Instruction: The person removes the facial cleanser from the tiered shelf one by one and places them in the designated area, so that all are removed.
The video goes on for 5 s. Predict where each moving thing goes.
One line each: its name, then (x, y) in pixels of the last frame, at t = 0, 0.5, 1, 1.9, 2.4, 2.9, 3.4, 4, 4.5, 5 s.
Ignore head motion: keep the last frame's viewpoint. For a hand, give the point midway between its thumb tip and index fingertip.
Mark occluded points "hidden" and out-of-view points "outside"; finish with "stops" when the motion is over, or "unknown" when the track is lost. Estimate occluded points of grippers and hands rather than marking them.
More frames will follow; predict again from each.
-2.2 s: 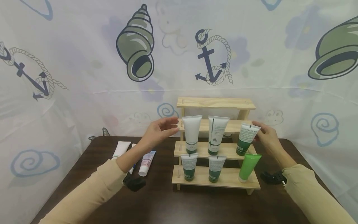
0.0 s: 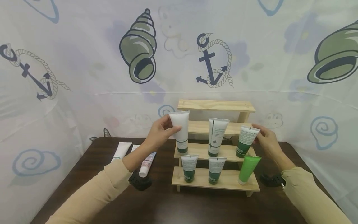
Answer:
tall white tube with green cap: (181, 132) (162, 130) (144, 133) (118, 138) (108, 143) (104, 148) (102, 152) (105, 152) stops
left hand: (175, 123) (156, 119) (138, 123) (114, 126) (105, 130) (101, 136) (100, 140) (102, 141) stops

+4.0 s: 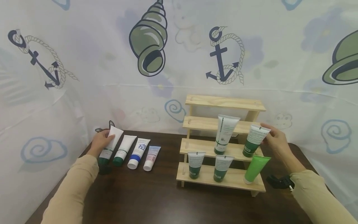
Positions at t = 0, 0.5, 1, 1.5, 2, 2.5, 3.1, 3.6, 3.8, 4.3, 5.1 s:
left hand: (107, 133) (108, 135) (107, 135) (107, 136) (105, 137) (105, 137) (103, 138) (102, 139) (102, 139) (112, 123) (185, 124)

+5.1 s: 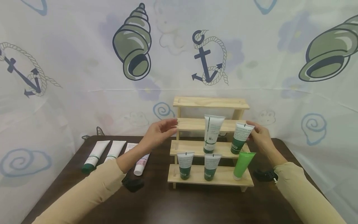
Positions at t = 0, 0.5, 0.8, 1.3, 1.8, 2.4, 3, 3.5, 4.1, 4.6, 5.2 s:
tall white tube with green cross lines: (212, 134) (212, 134) (212, 134) (212, 134) (206, 127) (165, 129) (139, 192) (132, 207) (132, 207) (132, 208) (130, 209)
left hand: (173, 125) (197, 128) (204, 129) (208, 130) (202, 123) (161, 122) (137, 178) (130, 196) (131, 195) (130, 197) (126, 196)

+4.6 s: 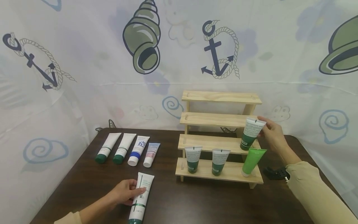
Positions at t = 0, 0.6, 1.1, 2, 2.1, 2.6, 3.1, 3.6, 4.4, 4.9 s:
left hand: (139, 188) (136, 187) (133, 173) (200, 119) (207, 118) (228, 120) (236, 120) (242, 123) (247, 124) (245, 124)

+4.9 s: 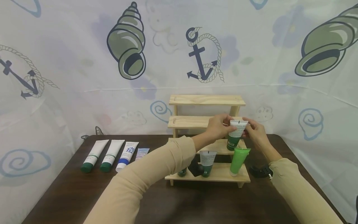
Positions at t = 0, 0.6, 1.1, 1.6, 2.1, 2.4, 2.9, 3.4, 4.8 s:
short white and dark green tube: (235, 135) (228, 133) (211, 123) (180, 122) (145, 144) (129, 162) (105, 195) (102, 201) (101, 202)
left hand: (230, 125) (223, 123) (203, 113) (172, 110) (141, 127) (128, 144) (107, 175) (105, 182) (103, 185)

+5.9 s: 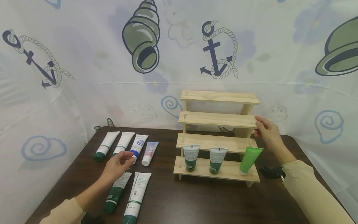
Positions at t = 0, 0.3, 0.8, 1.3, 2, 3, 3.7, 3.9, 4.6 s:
short white and dark green tube: (191, 158) (191, 158) (191, 158) (191, 158) (191, 158) (167, 154) (126, 162) (114, 170) (99, 186)
left hand: (130, 157) (150, 157) (174, 154) (184, 151) (187, 151) (163, 146) (123, 152) (113, 158) (99, 172)

